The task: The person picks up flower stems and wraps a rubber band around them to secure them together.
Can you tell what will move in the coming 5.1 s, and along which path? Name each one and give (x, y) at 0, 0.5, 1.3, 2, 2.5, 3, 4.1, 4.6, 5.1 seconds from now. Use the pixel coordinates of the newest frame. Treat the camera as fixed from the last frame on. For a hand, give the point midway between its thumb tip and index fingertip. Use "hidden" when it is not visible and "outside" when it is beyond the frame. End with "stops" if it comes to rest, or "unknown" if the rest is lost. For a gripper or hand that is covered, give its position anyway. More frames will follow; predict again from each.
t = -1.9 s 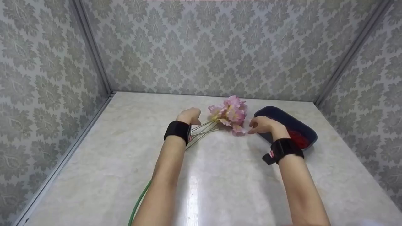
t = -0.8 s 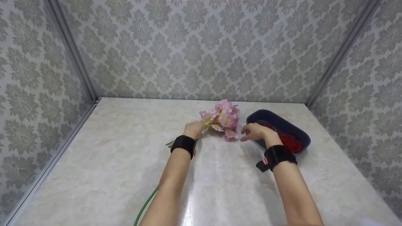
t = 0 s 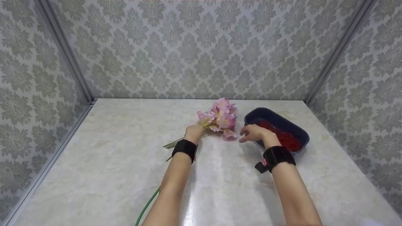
bunch of pink artificial flowers: (211, 123) (211, 122) (210, 121) (208, 99) (206, 91) (202, 93) (185, 106) stops
right hand: (236, 137) (237, 139) (237, 139) (228, 137) (219, 134) (211, 131) (213, 138) stops

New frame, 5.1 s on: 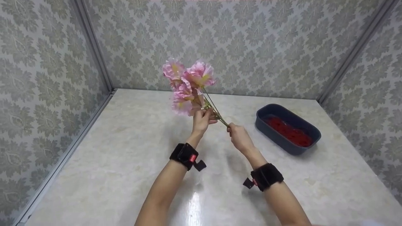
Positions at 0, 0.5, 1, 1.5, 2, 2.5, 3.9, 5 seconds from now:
bunch of pink artificial flowers: (199, 96) (195, 99) (194, 102) (192, 101) (189, 100) (185, 99) (180, 100) (179, 97)
left hand: (211, 110) (212, 112) (210, 114) (209, 112) (208, 111) (204, 110) (199, 110) (199, 107)
right hand: (225, 130) (225, 132) (224, 134) (221, 132) (225, 122) (265, 114) (289, 137) (280, 120)

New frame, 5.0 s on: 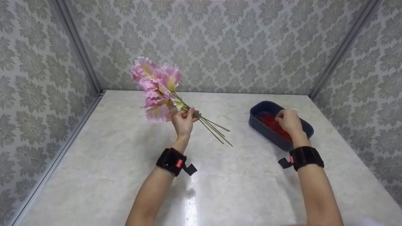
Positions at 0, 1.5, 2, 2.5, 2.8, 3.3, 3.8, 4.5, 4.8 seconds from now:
bunch of pink artificial flowers: (171, 98) (172, 100) (172, 100) (171, 98) (168, 98) (169, 97) (172, 97) (178, 101) (179, 102)
red rubber band: hidden hidden hidden (261, 122) (246, 125) (235, 126) (231, 127) (217, 122) (215, 121)
left hand: (192, 108) (193, 110) (192, 110) (191, 108) (190, 107) (191, 107) (193, 108) (198, 112) (198, 113)
right hand: (273, 118) (284, 114) (280, 116) (257, 120) (245, 122) (234, 122) (227, 123) (215, 118) (212, 116)

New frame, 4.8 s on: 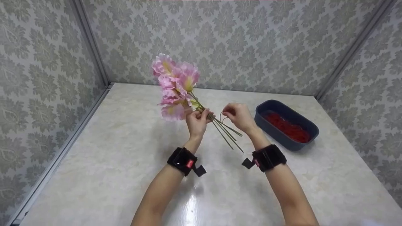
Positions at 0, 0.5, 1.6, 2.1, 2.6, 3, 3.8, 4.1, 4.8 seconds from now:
bunch of pink artificial flowers: (188, 97) (190, 95) (173, 98) (167, 103) (165, 102) (168, 99) (185, 94) (185, 95) (173, 98)
red rubber band: (222, 117) (225, 119) hidden (209, 119) (203, 121) (207, 116) (224, 114) (223, 118) (217, 120)
left hand: (206, 109) (208, 111) (196, 101) (192, 103) (188, 103) (191, 104) (203, 109) (203, 108) (198, 102)

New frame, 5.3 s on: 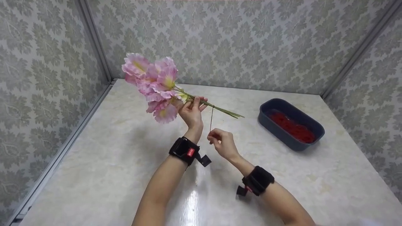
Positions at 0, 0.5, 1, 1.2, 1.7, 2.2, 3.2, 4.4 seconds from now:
bunch of pink artificial flowers: (171, 92) (179, 87) (187, 83) (191, 84) (195, 86) (184, 89) (173, 90) (183, 90)
red rubber band: (212, 118) (216, 112) (228, 109) (230, 111) (232, 113) (227, 112) (214, 112) (226, 118)
left hand: (198, 95) (199, 96) (207, 100) (210, 103) (212, 101) (208, 96) (198, 94) (203, 103)
right hand: (205, 136) (219, 121) (236, 101) (239, 99) (235, 104) (220, 117) (210, 126) (233, 116)

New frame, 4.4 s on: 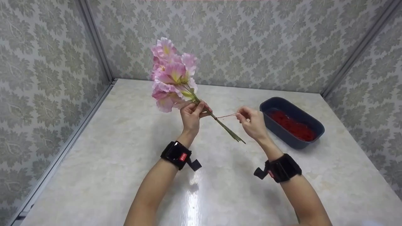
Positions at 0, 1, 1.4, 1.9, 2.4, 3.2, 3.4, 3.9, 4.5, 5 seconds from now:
bunch of pink artificial flowers: (182, 89) (172, 88) (171, 89) (174, 88) (179, 87) (189, 89) (191, 89) (198, 90) (198, 89) (197, 87)
red rubber band: (225, 116) (223, 122) (222, 123) (224, 123) (226, 126) (225, 128) (226, 127) stops
left hand: (202, 102) (193, 98) (192, 98) (194, 98) (198, 100) (206, 105) (209, 105) (214, 109) (215, 108) (214, 104)
right hand: (233, 114) (235, 132) (234, 134) (235, 134) (234, 132) (226, 125) (225, 123) (223, 119) (222, 119) (221, 122)

